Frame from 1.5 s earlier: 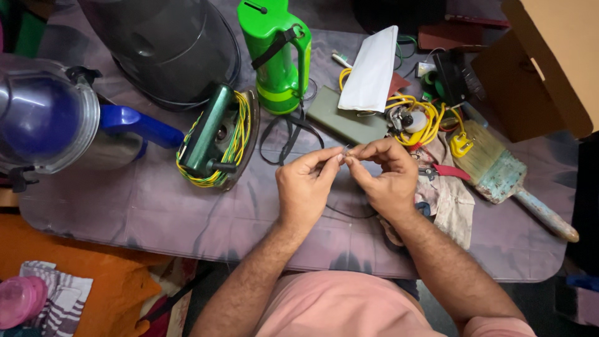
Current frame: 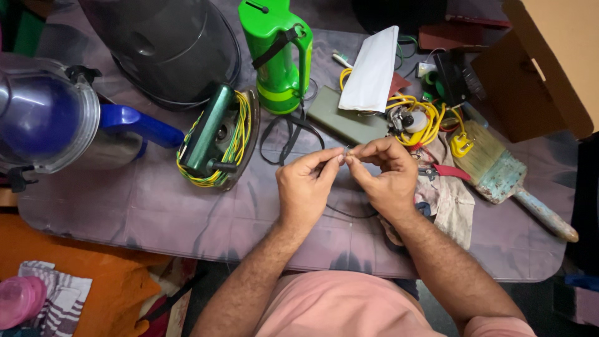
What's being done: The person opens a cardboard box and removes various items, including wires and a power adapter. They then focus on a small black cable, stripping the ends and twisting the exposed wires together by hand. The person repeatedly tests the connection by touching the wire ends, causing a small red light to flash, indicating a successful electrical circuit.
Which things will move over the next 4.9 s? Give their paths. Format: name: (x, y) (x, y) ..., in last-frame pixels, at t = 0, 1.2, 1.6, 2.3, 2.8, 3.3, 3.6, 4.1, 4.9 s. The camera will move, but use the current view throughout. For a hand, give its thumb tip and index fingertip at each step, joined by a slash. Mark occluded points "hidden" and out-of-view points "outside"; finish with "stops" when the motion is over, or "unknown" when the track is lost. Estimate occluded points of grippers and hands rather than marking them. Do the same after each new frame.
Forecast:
left hand: (337, 157)/(337, 147) (338, 159)/(342, 150) (344, 164)/(347, 154) (348, 164)/(348, 155) (336, 156)/(339, 150) (333, 153)/(336, 148) (333, 154)/(337, 149) (328, 152)/(329, 148) (336, 156)/(335, 153)
right hand: (351, 161)/(364, 153) (362, 154)/(362, 151) (358, 155)/(360, 152) (359, 157)/(362, 156) (361, 160)/(362, 152) (348, 162)/(349, 153) (348, 160)/(347, 156) (400, 136)/(395, 133) (344, 167)/(347, 162)

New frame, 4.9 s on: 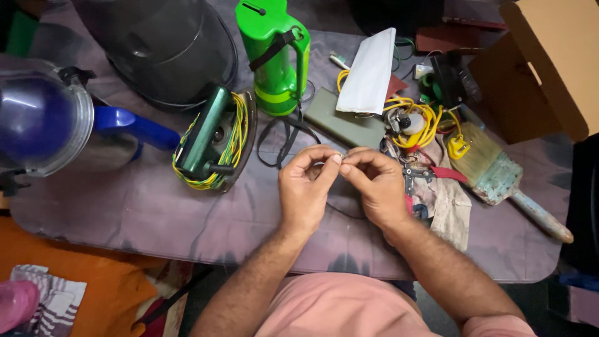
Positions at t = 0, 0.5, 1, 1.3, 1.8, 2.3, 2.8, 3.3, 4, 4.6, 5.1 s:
small LED with thin wire leads: (341, 158) (338, 161) (340, 161) (344, 162) (343, 165) (343, 164) (344, 173) (339, 175) (339, 176) (337, 167) (337, 165)
left hand: (336, 159)/(335, 156) (331, 156)/(329, 154) (335, 158)/(333, 156) (339, 162)/(338, 160) (340, 166)/(339, 164) (338, 165)/(339, 162) (341, 179)/(343, 172) (334, 176)/(335, 176) (333, 176)/(335, 175) (327, 167)/(329, 167) (328, 167)/(328, 164)
right hand: (343, 169)/(346, 165) (341, 171)/(347, 166) (343, 171)/(349, 165) (352, 167)/(352, 154) (349, 167)/(348, 163) (348, 164)/(346, 162) (350, 170)/(352, 165) (346, 172)/(348, 166) (345, 173)/(345, 166) (355, 161)/(347, 154) (341, 174)/(344, 160)

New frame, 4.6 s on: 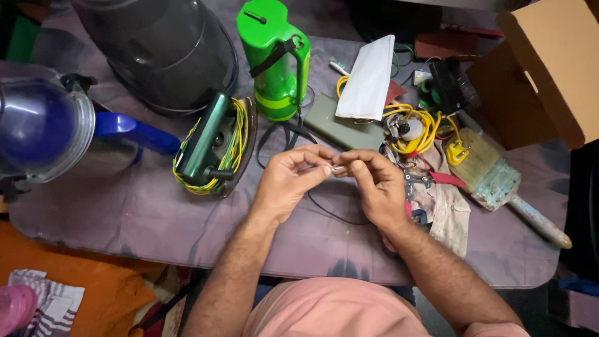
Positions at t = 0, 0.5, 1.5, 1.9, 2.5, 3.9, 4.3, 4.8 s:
left hand: (326, 170)/(328, 170) (327, 170)/(328, 167) (336, 179)/(339, 175) (335, 185)/(336, 182) (327, 171)/(331, 168) (328, 159)/(332, 159) (330, 163)/(335, 159) (333, 161)/(338, 162)
right hand: (355, 164)/(346, 157) (341, 176)/(343, 163) (350, 169)/(352, 158) (349, 177)/(352, 170) (351, 173)/(352, 159) (342, 176)/(345, 170) (348, 168)/(350, 165) (353, 168)/(361, 161)

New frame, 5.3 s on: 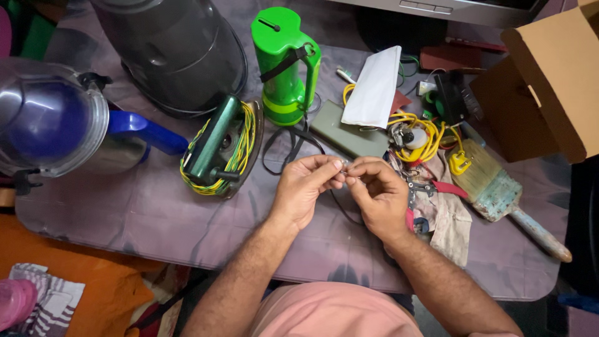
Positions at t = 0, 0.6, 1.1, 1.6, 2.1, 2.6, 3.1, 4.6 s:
small LED with thin wire leads: (344, 170) (345, 185) (343, 192) (343, 190) (342, 191) (341, 190) (340, 192) (350, 165)
left hand: (335, 163)/(340, 164) (339, 186)/(342, 184) (340, 195)/(342, 191) (339, 194)/(341, 191) (338, 193)/(339, 191) (336, 192)/(337, 192) (336, 194)/(336, 193) (344, 164)/(347, 164)
right hand: (350, 180)/(354, 173) (352, 179)/(352, 175) (351, 189)/(349, 184) (350, 189)/(349, 186) (349, 190)/(347, 186) (348, 187)/(343, 183) (347, 190)/(343, 185) (355, 175)/(358, 169)

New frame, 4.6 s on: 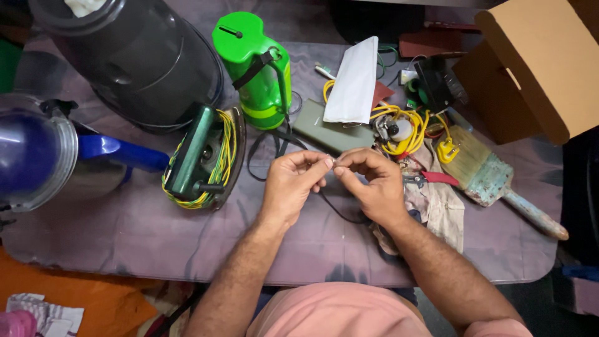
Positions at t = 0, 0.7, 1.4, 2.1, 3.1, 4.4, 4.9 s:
small LED with thin wire leads: (333, 162) (330, 160) (338, 175) (327, 170) (325, 168) (325, 171) hidden
small metal and black switch assembly: (387, 127) (387, 127) (387, 127) (387, 127) (387, 127) (447, 130) (443, 150)
left hand: (328, 162)/(330, 162) (321, 154)/(325, 155) (326, 168)/(330, 169) (315, 168)/(318, 167) (315, 171)/(314, 167) (316, 178)/(310, 162) (338, 186)/(314, 152)
right hand: (340, 171)/(341, 166) (350, 158)/(343, 159) (353, 159)/(344, 154) (433, 124)/(437, 116) (399, 132)/(398, 112) (474, 130)/(449, 126) (465, 159)/(446, 144)

